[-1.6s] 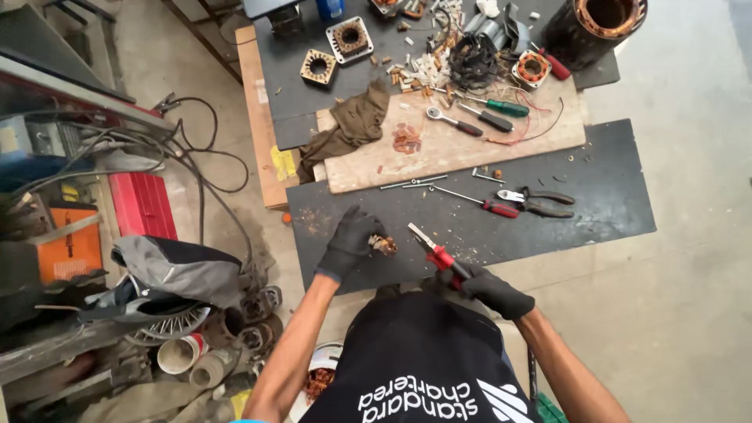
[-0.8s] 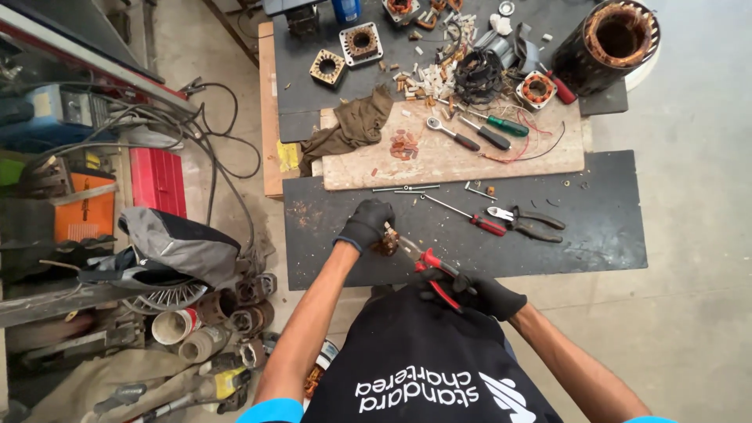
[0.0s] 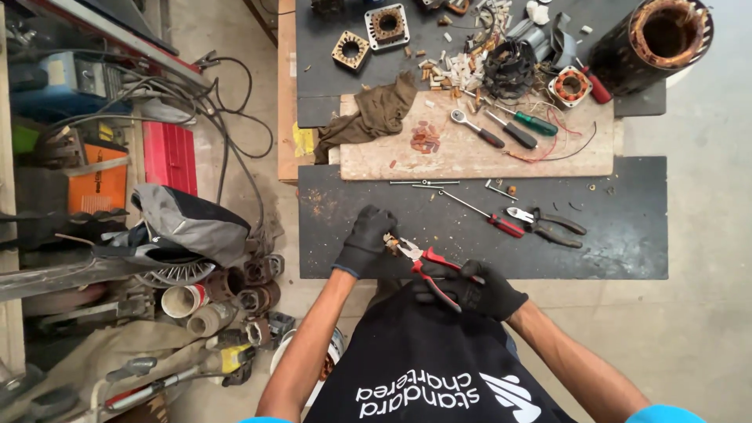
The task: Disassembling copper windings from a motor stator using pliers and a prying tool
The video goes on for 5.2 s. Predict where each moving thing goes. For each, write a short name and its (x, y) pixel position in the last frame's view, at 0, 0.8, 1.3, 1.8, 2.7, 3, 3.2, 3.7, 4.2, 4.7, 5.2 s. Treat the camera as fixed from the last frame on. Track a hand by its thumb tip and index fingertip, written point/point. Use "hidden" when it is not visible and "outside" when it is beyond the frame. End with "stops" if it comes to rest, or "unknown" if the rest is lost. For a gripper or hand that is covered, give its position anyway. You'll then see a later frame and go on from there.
red-handled pliers: (428, 262) (427, 276) (429, 272) (429, 273) (442, 279) (446, 280) (437, 278) (435, 270) (430, 262) (428, 271) (401, 282)
left hand: (402, 241)/(399, 236) (402, 235)/(396, 217) (396, 248)/(397, 224) (395, 252)/(397, 225) (409, 241)/(395, 241) (416, 241)/(402, 240) (408, 237)/(397, 241) (406, 234)/(397, 238) (408, 238)/(400, 240) (413, 235)/(402, 232) (390, 247)/(384, 244)
right hand: (467, 271)/(423, 272) (430, 291)/(424, 301) (431, 299)/(417, 292) (432, 296)/(425, 286) (443, 303)/(443, 272) (449, 304)/(438, 290) (429, 301)/(434, 272) (434, 300)/(428, 289) (436, 284)/(418, 278) (441, 295)/(419, 288) (411, 299)/(388, 289)

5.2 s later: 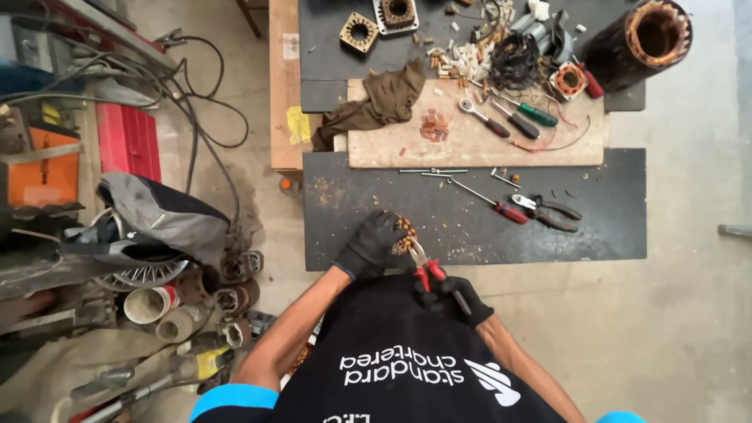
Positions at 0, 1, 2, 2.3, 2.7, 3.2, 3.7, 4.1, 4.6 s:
round stator with copper windings: (396, 234) (402, 208) (389, 203) (392, 203) (397, 199) (393, 203) (390, 199) stops
red-handled pliers: (428, 269) (435, 237) (408, 241) (405, 238) (406, 236) (431, 235) (422, 231) (415, 229) (392, 237)
left hand: (413, 234)/(407, 232) (407, 207)/(400, 204) (381, 214)/(389, 202) (384, 215)/(389, 204) (397, 211)/(398, 199) (390, 215)/(392, 200) (386, 218)/(390, 202) stops
right hand: (441, 285)/(413, 277) (438, 259)/(419, 252) (400, 258)/(390, 256) (412, 261)/(385, 246) (395, 259)/(389, 249) (420, 258)/(418, 237) (405, 245)/(400, 235) (399, 247)/(395, 236) (389, 253)/(385, 245)

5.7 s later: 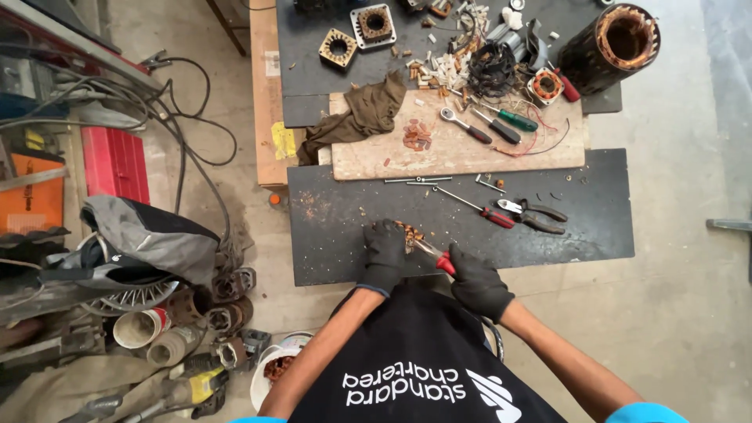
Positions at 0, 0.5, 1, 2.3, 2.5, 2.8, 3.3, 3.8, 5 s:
round stator with copper windings: (397, 239) (395, 238) (388, 239) (392, 208) stops
red-handled pliers: (443, 261) (435, 266) (431, 249) (472, 234) (471, 239) (474, 237) (476, 238) (465, 239) (481, 276)
curved copper winding piece: hidden hidden hidden (449, 211) (445, 212) (438, 210) (434, 211) (403, 172) hidden
left hand: (394, 230)/(395, 232) (397, 230)/(397, 233) (398, 236)/(395, 236) (427, 212)/(415, 187) (430, 209)/(435, 196) (452, 209)/(449, 199) (444, 211)/(435, 194) (416, 184)/(403, 154) (356, 150)/(367, 130)
right hand: (447, 276)/(445, 243) (429, 286)/(438, 273) (442, 277)/(422, 269) (478, 254)/(464, 250) (474, 258)/(460, 250) (472, 265)/(455, 257) (483, 265)/(466, 257) (473, 269)/(447, 245) (483, 310)/(475, 291)

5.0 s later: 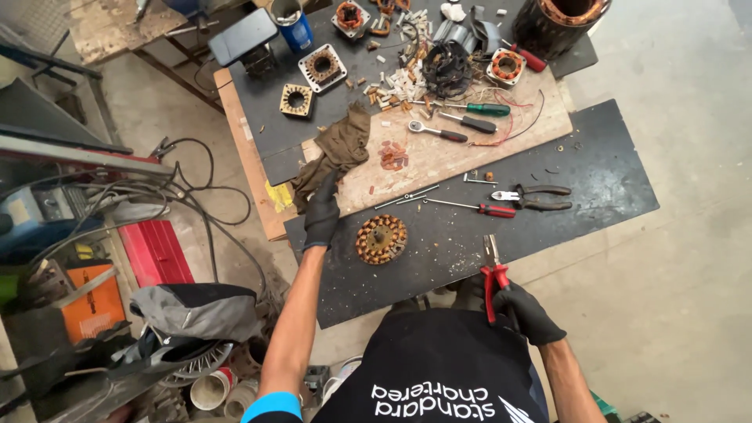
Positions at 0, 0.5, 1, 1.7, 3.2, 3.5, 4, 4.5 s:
round stator with copper windings: (381, 239) (390, 231) (389, 228) (373, 242) (409, 266) (402, 258) (407, 244) (409, 255)
red-handled pliers: (493, 274) (511, 237) (480, 224) (450, 223) (459, 217) stops
black-handled cutting pliers: (528, 197) (528, 197) (528, 197) (528, 197) (541, 210) (535, 212) (494, 244) (470, 248)
left hand: (334, 192)/(338, 171) (383, 212)/(369, 208) (378, 234)/(368, 215) (401, 265)/(366, 229) (406, 269)/(393, 253) (393, 254)/(378, 245) (391, 222)/(388, 217) (389, 232)/(391, 227)
right hand: (502, 309)/(490, 291) (521, 266)/(504, 250) (499, 247)/(489, 236) (457, 230)/(456, 213) (540, 209)/(533, 213) (531, 218)/(524, 215) (510, 280)/(486, 255) (483, 266)/(469, 254)

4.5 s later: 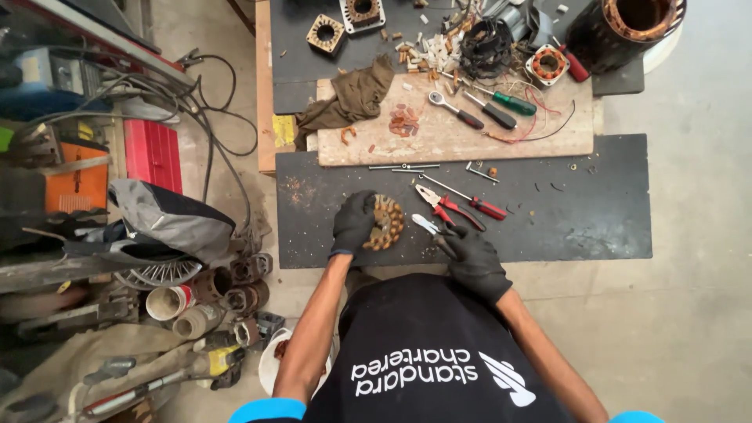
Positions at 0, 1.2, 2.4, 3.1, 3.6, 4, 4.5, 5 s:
black-handled cutting pliers: (444, 239) (420, 231) (413, 235) (415, 231) (416, 228) (416, 228) (415, 227) (416, 234)
left hand: (371, 196)/(375, 194) (370, 184)/(366, 196) (389, 192)/(381, 195) stops
right hand: (449, 257)/(439, 241) (432, 245)/(422, 234) (419, 247)/(413, 236) (416, 248)/(414, 222) (416, 241)/(412, 219) (415, 235)/(412, 216) (414, 234)/(409, 213) (415, 244)/(418, 224)

